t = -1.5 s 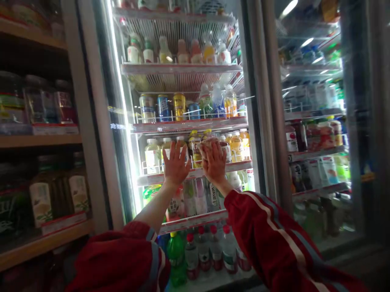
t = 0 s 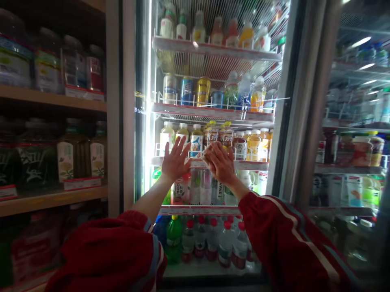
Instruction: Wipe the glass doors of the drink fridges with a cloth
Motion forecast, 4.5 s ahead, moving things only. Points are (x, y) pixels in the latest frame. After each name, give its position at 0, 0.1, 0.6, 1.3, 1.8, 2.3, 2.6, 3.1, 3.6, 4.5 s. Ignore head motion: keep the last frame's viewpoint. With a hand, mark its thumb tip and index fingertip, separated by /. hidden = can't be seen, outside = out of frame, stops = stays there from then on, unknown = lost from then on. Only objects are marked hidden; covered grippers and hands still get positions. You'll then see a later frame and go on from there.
small beige cloth: (212, 153) (230, 144) (211, 152) (210, 149) (185, 147) (183, 150) (179, 150) (167, 149) (163, 149) (196, 156)
left hand: (191, 158)/(191, 143) (191, 158)/(191, 143) (191, 158)/(191, 143) (204, 158)/(210, 146) (189, 148)/(187, 137) (188, 155)/(185, 142) (187, 154)/(182, 142) (178, 154)/(170, 140) (175, 154)/(167, 139) (202, 164)/(201, 150)
right hand: (210, 160)/(206, 150) (223, 151)/(224, 138) (210, 159)/(206, 148) (204, 163)/(209, 143) (216, 155)/(217, 142) (217, 156)/(218, 142) unknown

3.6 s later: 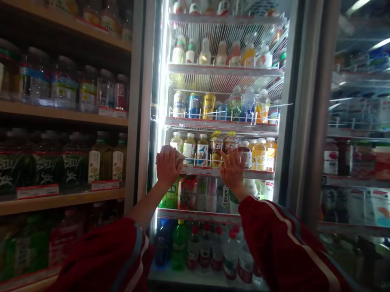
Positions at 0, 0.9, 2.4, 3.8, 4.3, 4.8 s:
small beige cloth: (172, 157) (201, 164) (200, 159) (214, 158) (221, 159) (230, 162)
left hand: (182, 161)/(176, 149) (207, 171)/(206, 159) (204, 165)/(199, 150) (201, 177)/(192, 156) (205, 175)/(203, 158) (206, 175)/(206, 160)
right hand: (222, 164)/(221, 152) (222, 164)/(221, 151) (222, 163)/(221, 152) (209, 166)/(209, 156) (217, 167)/(216, 157) (225, 169)/(224, 159)

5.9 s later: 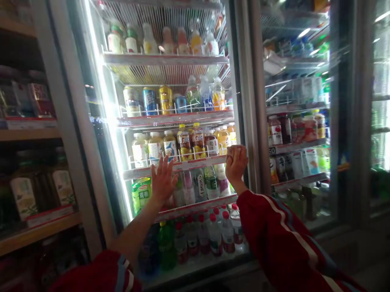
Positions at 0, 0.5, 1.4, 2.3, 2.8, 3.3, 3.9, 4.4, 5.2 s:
small beige cloth: (236, 152) (220, 160) (157, 176) (122, 188) (132, 193) (150, 193) (169, 176) (176, 172) (178, 182)
left hand: (176, 174)/(174, 160) (164, 188)/(160, 173) (135, 207)/(139, 208) (127, 250)/(130, 246) (135, 249)/(131, 231) (147, 232)/(135, 214) (149, 221)/(153, 219) (152, 220)/(156, 221) (166, 210)/(164, 196)
right hand: (230, 156)/(234, 147) (213, 166)/(216, 155) (156, 185)/(149, 177) (127, 196)/(112, 195) (136, 200)/(121, 199) (152, 203)/(139, 200) (168, 187)/(162, 179) (174, 184)/(169, 175) (179, 190)/(173, 181)

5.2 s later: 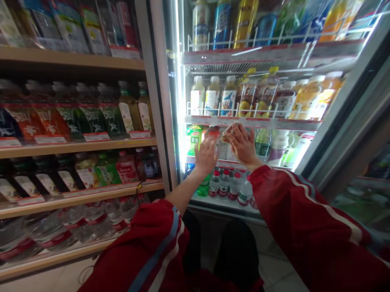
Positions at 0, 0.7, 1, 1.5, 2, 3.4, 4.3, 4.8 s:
small beige cloth: (232, 134) (235, 135) (255, 122) (254, 128) (270, 127) (302, 129) (306, 152) (271, 147)
left hand: (215, 154)/(215, 143) (220, 156)/(222, 140) (222, 157)/(225, 141) (227, 157)/(230, 140) (239, 159)/(245, 143) (261, 160)/(269, 145) (265, 172)/(276, 158) (242, 169)/(250, 156)
right hand: (230, 142)/(226, 132) (233, 144)/(228, 134) (246, 133)/(245, 122) (249, 136)/(246, 125) (263, 135)/(263, 123) (288, 139)/(293, 126) (296, 157)/(301, 145) (266, 155)/(264, 143)

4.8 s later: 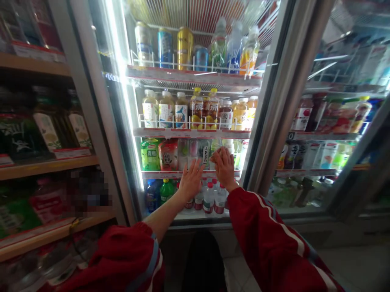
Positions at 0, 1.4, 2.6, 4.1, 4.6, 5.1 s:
small beige cloth: (219, 156) (168, 165) (134, 151) (180, 158) (192, 161) (198, 160)
left hand: (198, 179)/(203, 166) (155, 187)/(157, 171) (129, 193)/(128, 177) (167, 183)/(169, 166) (174, 183)/(176, 167) (179, 183)/(182, 167)
right hand: (217, 162)/(214, 152) (169, 174)/(159, 167) (132, 161)/(123, 155) (181, 169)/(173, 160) (191, 168)/(184, 159) (197, 168)/(190, 158)

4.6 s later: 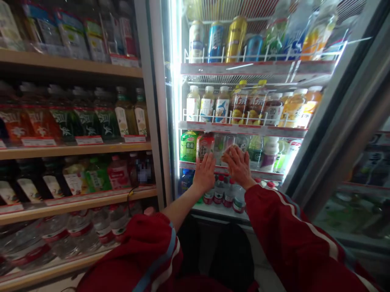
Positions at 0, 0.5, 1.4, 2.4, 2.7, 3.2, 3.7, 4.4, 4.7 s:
small beige cloth: (231, 155) (238, 155) (264, 154) (295, 169) (261, 174) (240, 168) (221, 161) (212, 157) (192, 166)
left hand: (212, 174)/(215, 159) (217, 174)/(221, 160) (242, 179)/(249, 166) (254, 198)/(263, 184) (242, 197)/(249, 184) (228, 193)/(234, 180) (228, 175)/(227, 168) (215, 169)/(220, 163) (192, 174)/(197, 167)
right hand: (229, 162)/(223, 152) (235, 163)/(230, 152) (259, 162)/(256, 151) (285, 173)/(291, 163) (257, 180)/(255, 170) (234, 176)/(232, 164) (229, 169)/(225, 157) (226, 155)/(222, 147) (226, 155)/(223, 146)

